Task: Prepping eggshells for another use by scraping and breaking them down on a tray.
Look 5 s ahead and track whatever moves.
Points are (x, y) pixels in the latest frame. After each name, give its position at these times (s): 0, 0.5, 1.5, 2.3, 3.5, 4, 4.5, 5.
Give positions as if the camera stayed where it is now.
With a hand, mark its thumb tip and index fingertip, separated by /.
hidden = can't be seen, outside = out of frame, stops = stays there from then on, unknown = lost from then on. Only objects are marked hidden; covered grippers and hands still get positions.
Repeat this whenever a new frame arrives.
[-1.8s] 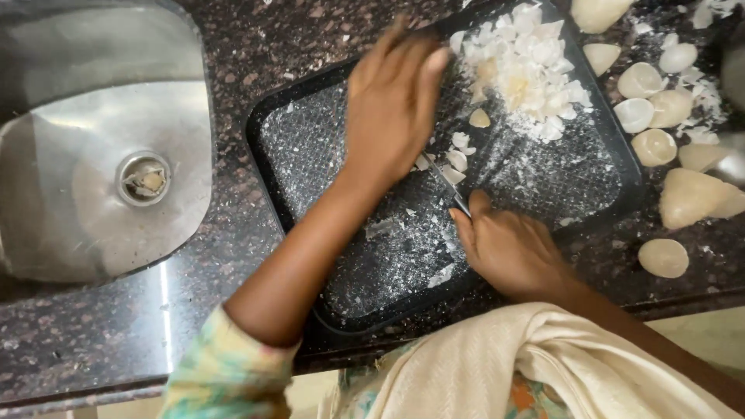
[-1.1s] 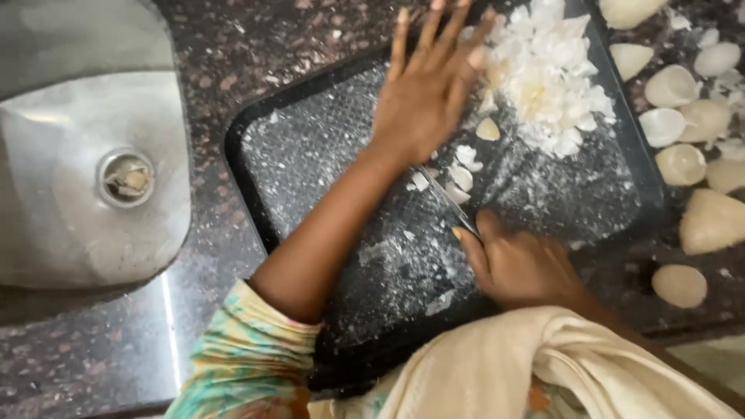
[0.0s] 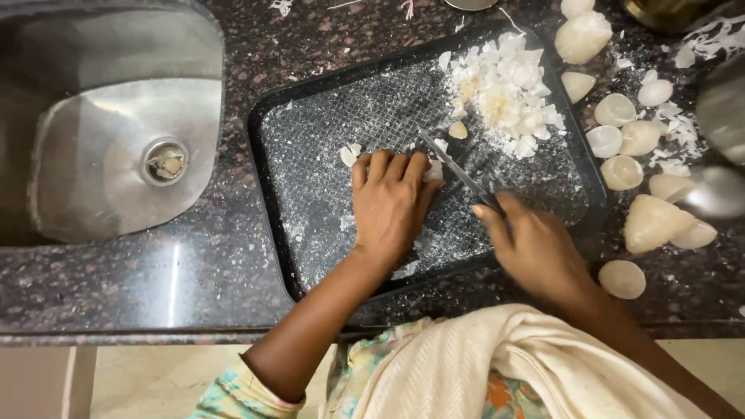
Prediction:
knife with blue and black handle: (475, 187) (460, 189) (463, 195) (459, 205) (495, 141) (478, 136) (574, 248) (720, 247)
left hand: (437, 181)/(422, 163) (432, 180)/(418, 170) (418, 99)/(431, 92) (488, 90)/(508, 50) (371, 231)/(362, 193) (363, 216)/(369, 192) (356, 225)/(358, 222) (447, 239)/(434, 247)
right hand: (484, 207)/(497, 207) (464, 212)/(487, 216) (472, 217)/(495, 223) (462, 233)/(492, 241) (497, 153)/(514, 155) (471, 157)/(489, 177) (576, 275)/(590, 262) (724, 281)/(708, 269)

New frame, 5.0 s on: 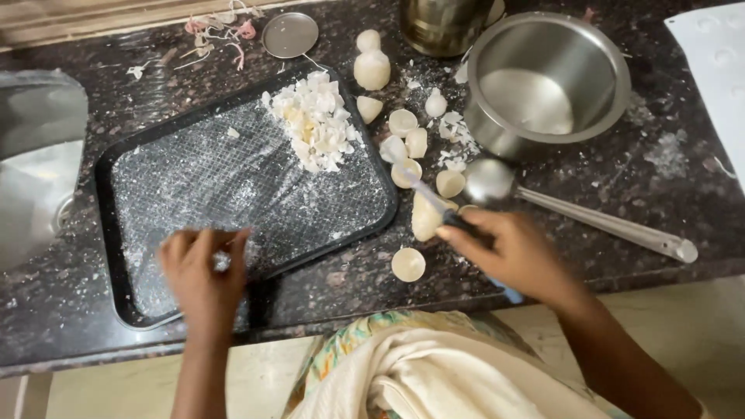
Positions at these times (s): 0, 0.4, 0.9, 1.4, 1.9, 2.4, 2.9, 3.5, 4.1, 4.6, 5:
knife with blue and black handle: (448, 215) (483, 196) (475, 175) (309, 198) (272, 212) (266, 216) (276, 225) (253, 211) (257, 210) (280, 219) (270, 219)
small white eggshell: (435, 105) (435, 105) (379, 115) (243, 199) (224, 210) (210, 209) (200, 210) (190, 211) (176, 203) (172, 205) (173, 217)
left hand: (244, 231)/(233, 238) (410, 124)/(406, 97) (385, 132)/(382, 97) (254, 210)/(230, 178) (242, 213)/(216, 206) (235, 215)/(212, 210) (234, 214)/(208, 210) (228, 211)/(218, 208) (227, 209)/(218, 207) (227, 209)/(221, 207) (232, 132)/(234, 124)
right hand: (445, 240)/(453, 236) (484, 222)/(504, 204) (472, 193)/(483, 195) (310, 217)/(325, 199) (276, 227)/(294, 214) (270, 231)/(285, 219) (279, 245)/(299, 221) (254, 228)/(279, 221) (261, 231)/(285, 231) (288, 240)/(309, 242) (278, 240)/(299, 240)

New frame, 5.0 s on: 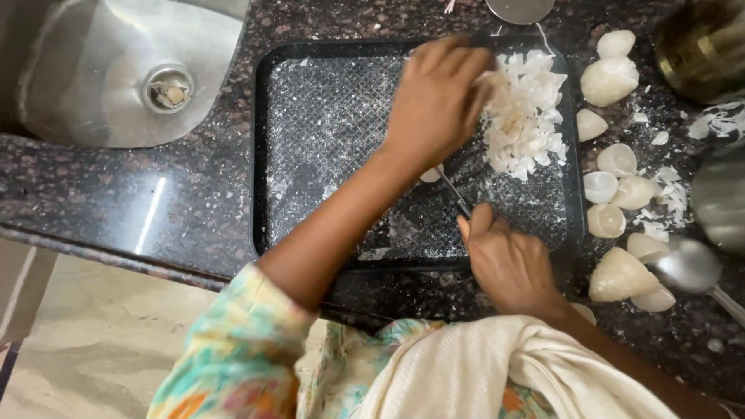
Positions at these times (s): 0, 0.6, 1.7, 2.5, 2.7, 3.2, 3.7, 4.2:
knife with blue and black handle: (456, 196) (459, 204) (476, 207) (462, 195) (468, 181) (481, 175) (484, 162) (476, 169)
small white eggshell: (432, 172) (432, 172) (432, 172) (401, 156) (403, 160) (396, 161) (374, 159) (390, 154)
left hand: (486, 81)/(478, 70) (506, 94)/(514, 37) (482, 62)/(490, 35) (422, 176)/(401, 144) (428, 184)/(402, 140) (411, 178)/(401, 149) (384, 165)/(389, 157) (389, 161)/(378, 138)
right hand: (461, 223)/(488, 232) (463, 227)/(495, 238) (493, 233)/(519, 225) (468, 221)/(484, 211) (469, 209)/(478, 211) (477, 197)/(486, 206) (481, 186)/(492, 196) (469, 188)/(480, 173)

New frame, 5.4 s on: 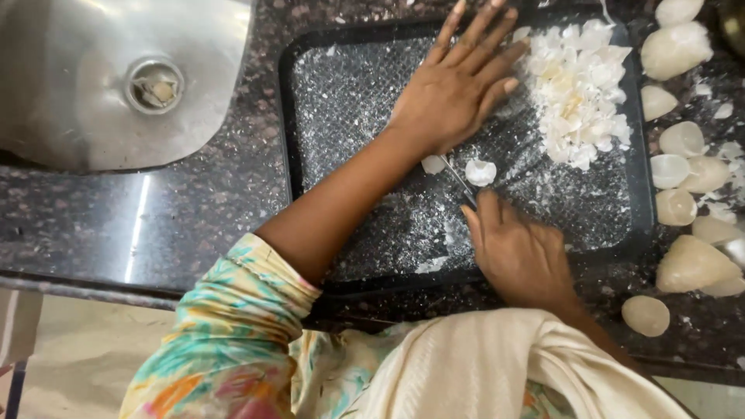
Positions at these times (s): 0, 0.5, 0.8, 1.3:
knife with blue and black handle: (463, 187) (464, 195) (470, 191) (478, 196)
left hand: (519, 89)/(525, 44) (520, 81)/(533, 30) (517, 93)/(525, 50) (513, 83)/(529, 45)
right hand: (468, 214)/(490, 216) (472, 220)/(493, 213) (476, 215)/(499, 211) (482, 224)/(509, 218)

